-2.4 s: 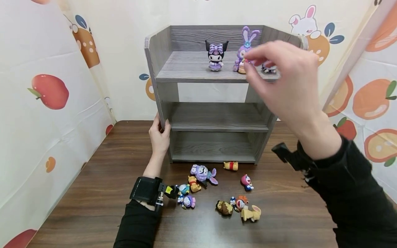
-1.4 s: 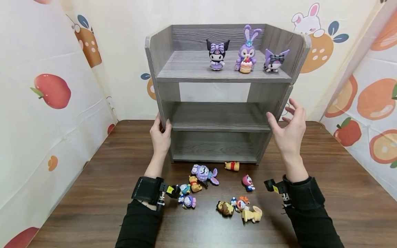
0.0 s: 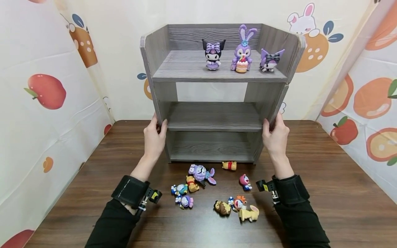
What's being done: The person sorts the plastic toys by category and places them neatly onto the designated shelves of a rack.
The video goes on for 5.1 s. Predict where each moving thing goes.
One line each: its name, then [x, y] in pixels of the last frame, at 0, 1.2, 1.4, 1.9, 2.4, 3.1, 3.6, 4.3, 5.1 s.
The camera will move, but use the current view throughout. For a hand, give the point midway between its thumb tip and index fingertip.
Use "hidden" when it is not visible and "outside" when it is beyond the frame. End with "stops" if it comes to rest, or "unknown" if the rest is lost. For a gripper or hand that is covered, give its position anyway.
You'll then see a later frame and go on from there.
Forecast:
purple figure in bunny hood with black ears: [200, 173] [200, 173] [200, 173] [206, 174] [206, 174] [195, 165] [186, 165] [183, 168] [183, 168]
left hand: [163, 115] [201, 168] [203, 173] [207, 179] [205, 180] [198, 167] [186, 169] [178, 168] [185, 171]

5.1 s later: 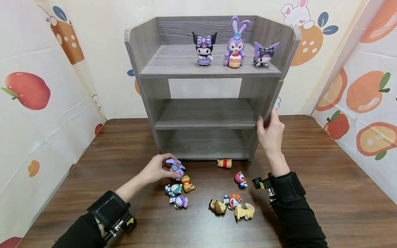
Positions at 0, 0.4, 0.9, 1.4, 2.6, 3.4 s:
purple figure in bunny hood with black ears: [176, 169] [177, 169] [178, 169] [178, 168] [164, 62] hidden
left hand: [178, 171] [179, 170] [179, 171] [177, 170] [162, 60] unknown

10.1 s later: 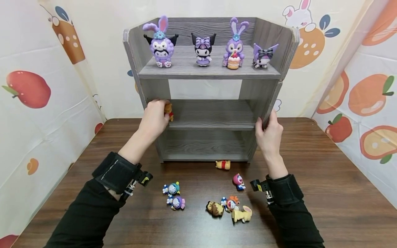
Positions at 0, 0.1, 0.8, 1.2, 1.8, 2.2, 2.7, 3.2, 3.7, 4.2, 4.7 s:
brown owl figure: [215, 209] [215, 209] [215, 209] [215, 209] [215, 209] [215, 208] [209, 199] hidden hidden hidden hidden
left hand: [167, 108] [166, 108] [170, 107] [192, 140] [214, 200] [217, 210] [211, 203] [200, 195] [204, 198] [209, 195] [204, 197]

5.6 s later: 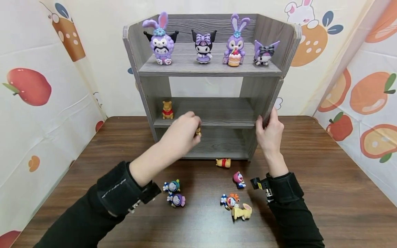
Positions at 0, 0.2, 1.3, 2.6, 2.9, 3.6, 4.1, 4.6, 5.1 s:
brown owl figure: [198, 130] [197, 121] [196, 110] [192, 111] stops
left hand: [199, 133] [198, 122] [195, 109] [151, 112] [147, 115] [154, 115] stops
right hand: [265, 110] [266, 110] [265, 110] [266, 111] [265, 111] [266, 111] [263, 117] [257, 151] [242, 201]

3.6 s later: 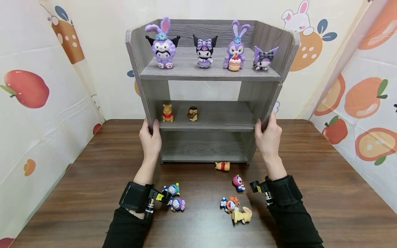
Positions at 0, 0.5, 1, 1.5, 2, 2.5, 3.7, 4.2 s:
yellow rabbit figure: [241, 216] [241, 216] [241, 216] [241, 216] [241, 215] [246, 209] [243, 211] [243, 211]
right hand: [265, 114] [262, 120] [256, 154] [242, 203] [243, 218] [248, 211] [242, 215] [243, 215]

